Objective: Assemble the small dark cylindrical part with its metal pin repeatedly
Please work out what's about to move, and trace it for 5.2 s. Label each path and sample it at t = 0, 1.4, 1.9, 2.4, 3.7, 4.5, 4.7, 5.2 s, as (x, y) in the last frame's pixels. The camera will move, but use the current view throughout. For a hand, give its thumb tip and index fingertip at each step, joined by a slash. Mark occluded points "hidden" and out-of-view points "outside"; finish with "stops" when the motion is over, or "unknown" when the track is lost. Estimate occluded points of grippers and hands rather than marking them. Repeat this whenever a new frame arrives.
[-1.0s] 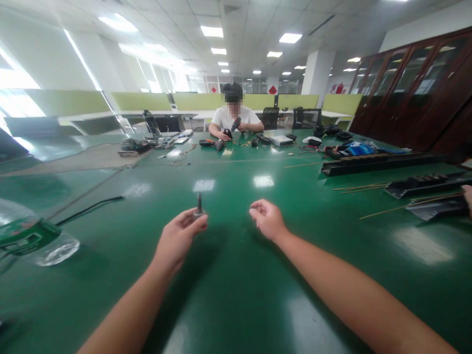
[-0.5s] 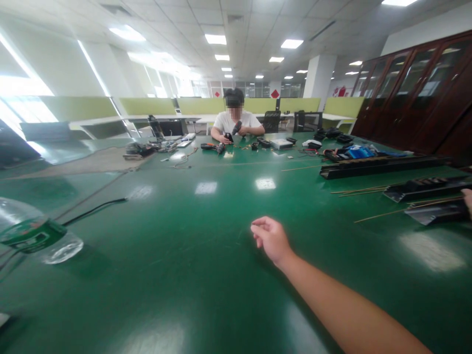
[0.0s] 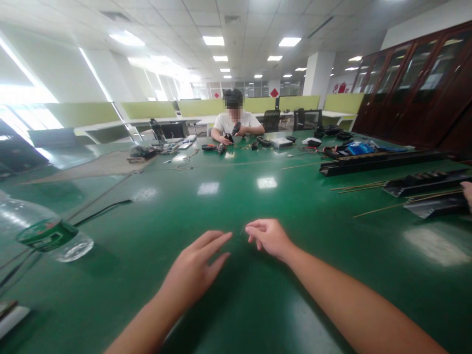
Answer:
small dark cylindrical part with metal pin: hidden hidden hidden (175, 236) (240, 233) stops
right hand: (246, 230)/(245, 231) (243, 237)/(243, 241) (243, 238)/(243, 241) (245, 238)/(244, 236) (250, 238)/(245, 231) (251, 238)/(246, 233) stops

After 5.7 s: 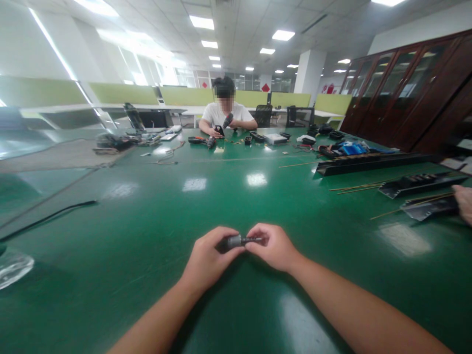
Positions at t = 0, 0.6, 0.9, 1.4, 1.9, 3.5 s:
small dark cylindrical part with metal pin: (237, 241) (235, 238) (234, 238) (233, 237) (221, 225) hidden
left hand: (242, 247)/(237, 237) (240, 244)/(236, 235) (239, 244)/(236, 234) (237, 243)/(234, 233) (229, 228)/(223, 222) (220, 316)/(223, 299)
right hand: (247, 246)/(247, 241) (249, 243)/(250, 239) (250, 243)/(251, 239) (250, 241)/(253, 236) (258, 219)/(259, 225) (251, 235)/(259, 234)

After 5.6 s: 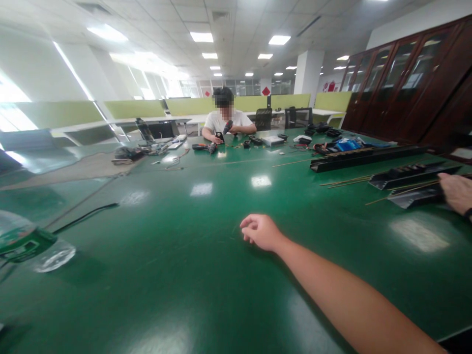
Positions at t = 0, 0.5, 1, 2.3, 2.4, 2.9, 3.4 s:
right hand: (245, 232)/(241, 229) (244, 232)/(241, 230) (244, 230)/(244, 228) (240, 243)/(235, 232) (241, 242)/(235, 232) (239, 242)/(236, 240) (240, 241)/(238, 240)

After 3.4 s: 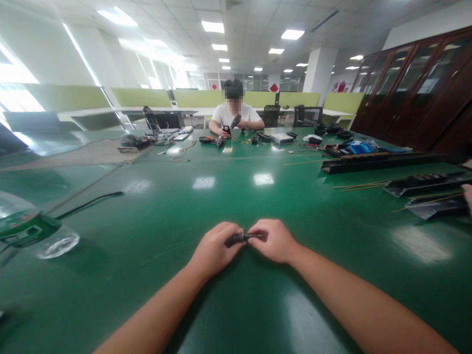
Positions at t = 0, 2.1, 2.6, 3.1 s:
right hand: (250, 240)/(248, 239) (256, 218)/(256, 220) (254, 220)/(254, 222) (245, 248)/(248, 246)

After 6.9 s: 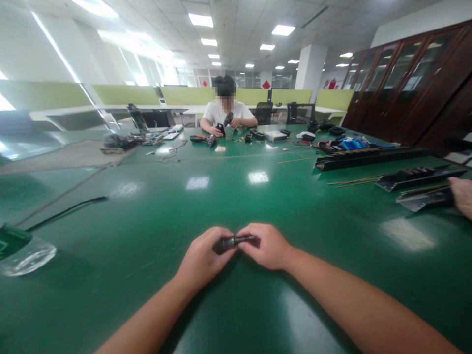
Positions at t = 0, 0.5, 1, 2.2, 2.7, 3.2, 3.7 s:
small dark cylindrical part with metal pin: (232, 242) (233, 244) (231, 246) (219, 238) (186, 227) hidden hidden
left hand: (234, 246)/(231, 239) (235, 249)/(235, 243) (234, 249)/(234, 244) (223, 241)/(221, 232) (196, 234)/(195, 226) unknown
right hand: (242, 246)/(236, 241) (240, 249)/(238, 245) (241, 249)/(240, 246) (245, 239)/(245, 238) (247, 229)/(248, 229) (245, 233)/(245, 232) (244, 238)/(244, 236)

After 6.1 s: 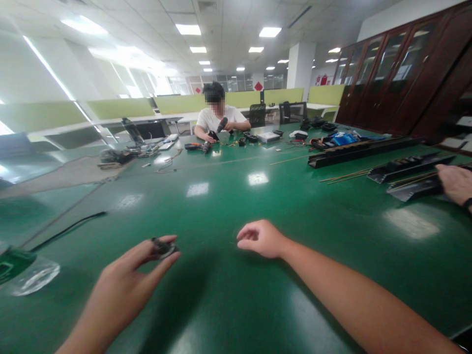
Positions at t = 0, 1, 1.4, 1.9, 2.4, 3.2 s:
small dark cylindrical part with metal pin: (164, 248) (229, 243) stops
left hand: (178, 257)/(175, 241) (229, 247)/(232, 236) (228, 249)/(230, 241) (232, 250)/(234, 241) stops

